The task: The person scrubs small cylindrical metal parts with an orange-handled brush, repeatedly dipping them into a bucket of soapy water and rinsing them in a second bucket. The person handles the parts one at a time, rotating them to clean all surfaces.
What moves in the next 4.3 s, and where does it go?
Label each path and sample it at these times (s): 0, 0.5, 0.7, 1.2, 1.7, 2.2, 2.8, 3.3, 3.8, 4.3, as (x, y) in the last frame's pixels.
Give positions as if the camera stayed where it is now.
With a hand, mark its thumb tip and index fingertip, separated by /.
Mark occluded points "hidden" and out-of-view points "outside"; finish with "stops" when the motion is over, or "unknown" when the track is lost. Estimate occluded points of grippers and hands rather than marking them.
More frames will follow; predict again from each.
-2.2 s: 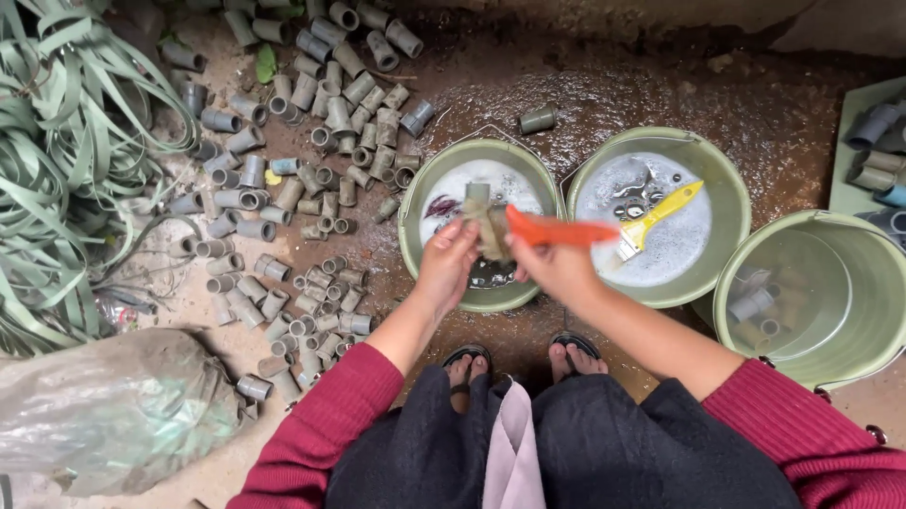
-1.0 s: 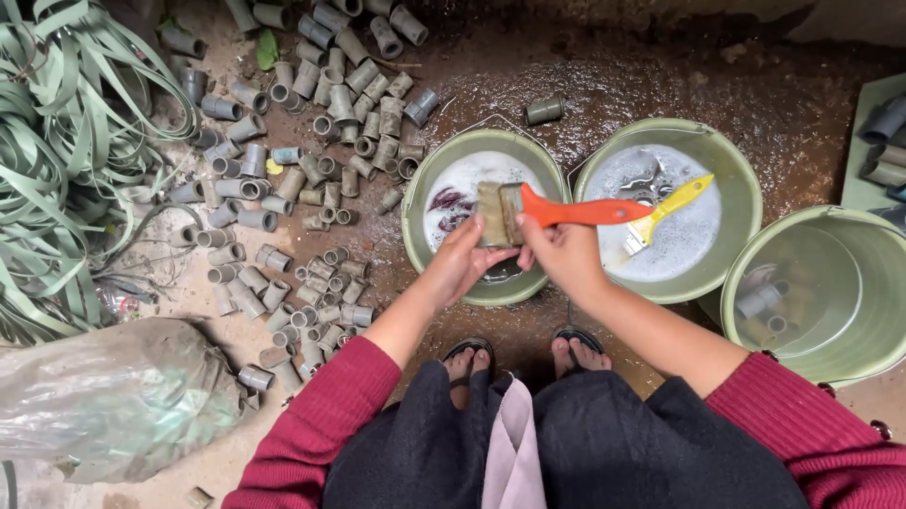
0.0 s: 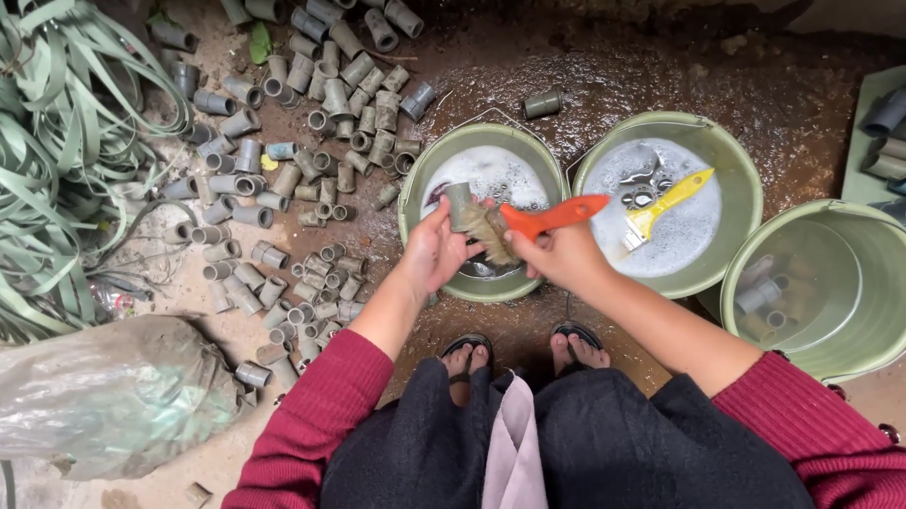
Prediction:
orange-handled paintbrush: (535, 223) (572, 192) (574, 191) (585, 187) (554, 209) (542, 228) (545, 237) (539, 237) (557, 215) (551, 219)
gray-green pipe fitting: (462, 206) (456, 206) (466, 215) (478, 220) (481, 228) (481, 205) (468, 202) (483, 215) (461, 216) (472, 215)
left hand: (445, 196)/(478, 194) (489, 229)/(474, 200) (497, 252)/(485, 207) (498, 259)/(502, 208) (498, 255)/(494, 223) (475, 231)/(486, 202) (462, 220)/(472, 193) (473, 229)/(486, 208) (450, 217)/(463, 187) (466, 232)/(481, 209)
right hand: (516, 238)/(515, 224) (548, 182)/(527, 196) (554, 183)/(535, 195) (550, 189)/(544, 189) (527, 216)/(533, 197) (503, 236)/(505, 207) (531, 239)/(517, 213) (509, 236)/(506, 207) (534, 214)/(533, 189) (521, 220)/(519, 197)

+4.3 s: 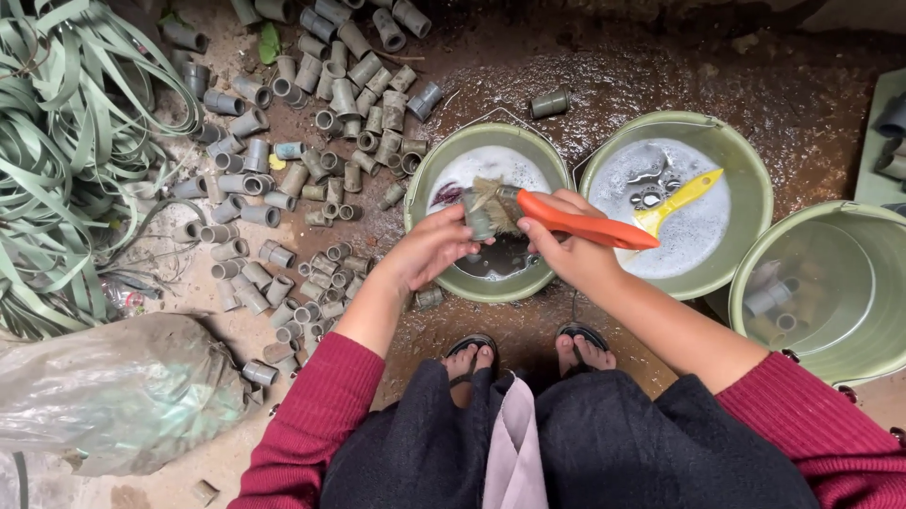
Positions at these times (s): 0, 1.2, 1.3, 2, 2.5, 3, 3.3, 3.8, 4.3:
orange-handled paintbrush: (558, 219) (565, 211) (582, 199) (585, 199) (545, 260) (558, 227) (571, 207) (547, 241) (539, 233)
gray-green pipe fitting: (478, 215) (485, 210) (492, 229) (479, 222) (477, 240) (488, 225) (485, 217) (479, 218) (470, 216)
left hand: (472, 232)/(487, 209) (469, 220)/(476, 209) (497, 247)/(489, 219) (488, 244)/(484, 207) (484, 259)/(490, 224) (485, 223)/(497, 214) (493, 232)/(482, 199) (466, 203)/(488, 220) (476, 232)/(464, 191)
right hand: (527, 220)/(525, 197) (542, 223)/(545, 220) (554, 211)/(556, 216) (551, 213)/(559, 196) (544, 246)/(516, 237) (548, 218)/(548, 235) (533, 213)/(532, 226) (530, 238)/(517, 226) (532, 244)/(531, 224)

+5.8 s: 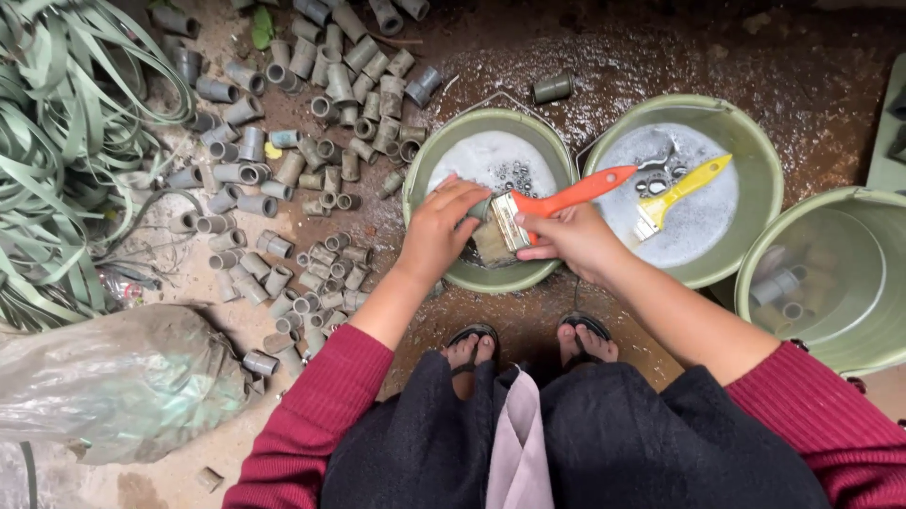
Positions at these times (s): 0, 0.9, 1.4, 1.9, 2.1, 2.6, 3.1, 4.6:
orange-handled paintbrush: (548, 205) (545, 256) (558, 213) (529, 225) (538, 233) (559, 208) (549, 237) (610, 192)
gray-green pipe fitting: (478, 208) (474, 235) (478, 214) (473, 220) (468, 216) (474, 212) (481, 209) (511, 201)
left hand: (482, 219)/(491, 193) (482, 254)/(487, 219) (485, 239)/(474, 193) (485, 244)/(482, 206) (479, 239)/(480, 206) (481, 261)/(484, 245) (489, 220)/(490, 193) (426, 230)/(435, 216)
right hand: (519, 222)/(523, 215) (525, 241)/(499, 234) (521, 218)/(521, 198) (533, 224)/(511, 205) (520, 236)/(498, 214) (548, 219)/(544, 195) (561, 226)/(536, 201) (542, 207)/(532, 184)

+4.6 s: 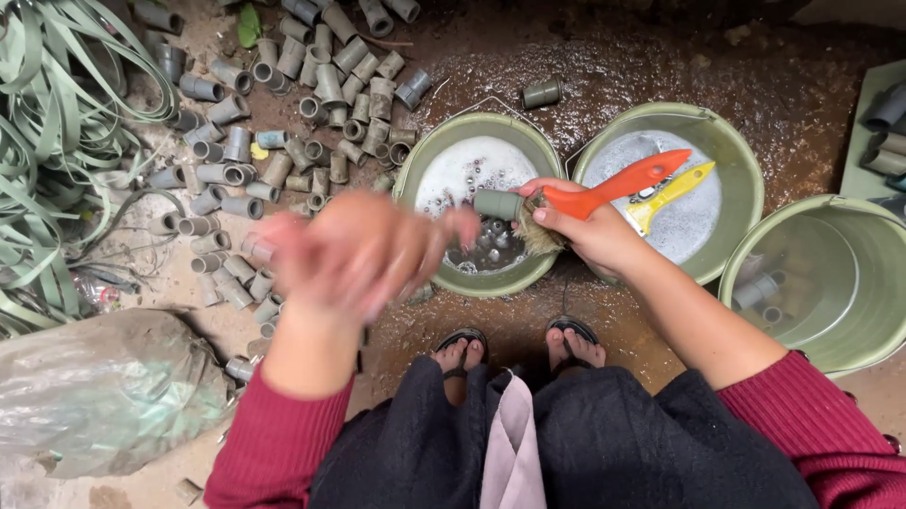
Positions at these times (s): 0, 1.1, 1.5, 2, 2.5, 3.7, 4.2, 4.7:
orange-handled paintbrush: (595, 197) (590, 203) (548, 271) (590, 202) (491, 246) (522, 258) (527, 254) (540, 241)
gray-green pipe fitting: (497, 205) (487, 222) (482, 236) (478, 250) (446, 211) (477, 194) hidden hidden
left hand: (412, 236)/(421, 222) (493, 245)/(495, 205) (487, 255)/(491, 223) (454, 252)/(459, 251) (448, 218)/(455, 191) (475, 213)/(476, 176) (452, 247)/(455, 245) (463, 226)/(440, 229)
right hand: (527, 212)/(518, 189) (522, 226)/(512, 197) (520, 238)/(519, 227) (548, 191)/(550, 172) (488, 258)/(481, 228) (515, 268)/(495, 250) (518, 264)/(502, 240) (521, 253)/(514, 232)

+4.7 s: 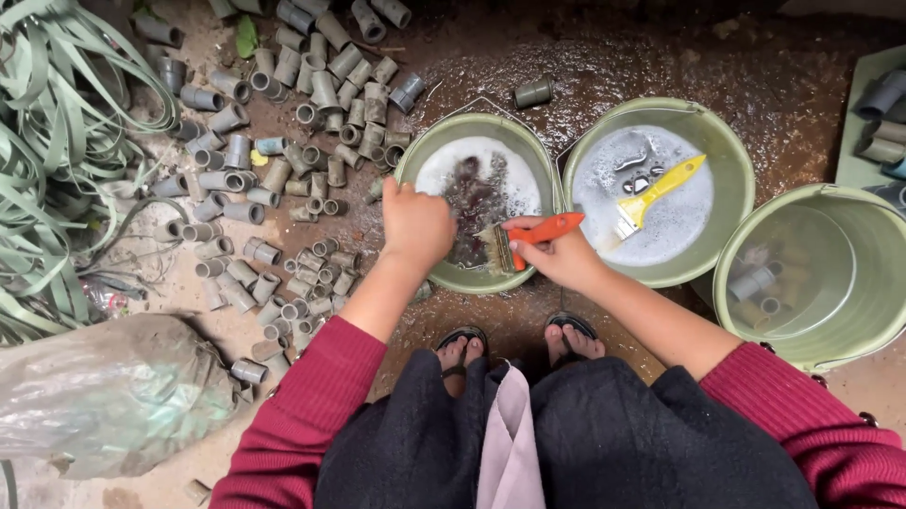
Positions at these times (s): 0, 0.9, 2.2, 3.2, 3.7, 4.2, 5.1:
orange-handled paintbrush: (531, 236) (532, 239) (529, 238) (553, 218) (561, 197) (577, 182) (532, 217)
blue-gray pipe fitting: hidden hidden hidden (469, 200) (481, 218) (478, 182) (473, 196)
left hand: (455, 224)/(433, 227) (502, 211)/(496, 208) (473, 246)/(481, 236) (466, 217)/(461, 174) (489, 236)/(489, 204) (467, 202)/(451, 172) (478, 212)/(463, 198)
right hand: (512, 249)/(506, 228) (513, 246)/(507, 228) (515, 250)/(510, 229) (531, 217)/(531, 186) (537, 199)/(536, 166) (548, 176)/(556, 134) (512, 214)/(503, 179)

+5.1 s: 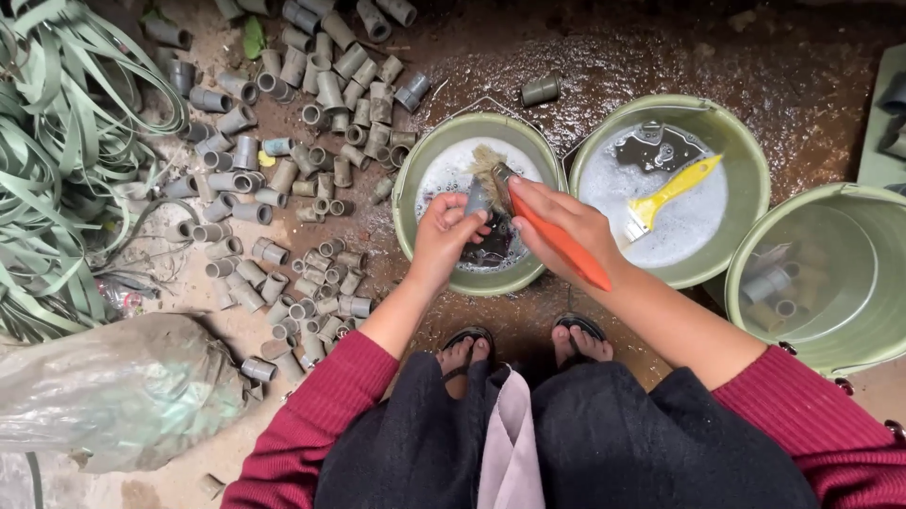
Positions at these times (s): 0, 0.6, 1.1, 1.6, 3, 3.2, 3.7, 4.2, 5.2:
orange-handled paintbrush: (538, 222) (545, 232) (537, 241) (519, 244) (530, 239) (524, 251) (521, 244) (530, 232) (519, 253)
blue-gray pipe fitting: (478, 199) (478, 195) (457, 207) (470, 242) (446, 211) (451, 216) (462, 229) (448, 209) (460, 225)
left hand: (484, 215)/(469, 201) (466, 211)/(472, 188) (459, 218)/(475, 209) (458, 257)/(456, 235) (438, 210)/(460, 204) (447, 209)/(474, 202) (453, 221)/(472, 216) (450, 215)/(451, 204) (449, 207)/(475, 200)
right hand: (517, 219)/(508, 184) (532, 238)/(511, 207) (515, 244)/(506, 212) (537, 256)/(509, 225) (525, 251)/(505, 236) (514, 258)/(494, 242) (508, 249)/(488, 233) (517, 241)/(503, 223) (506, 255)/(489, 245)

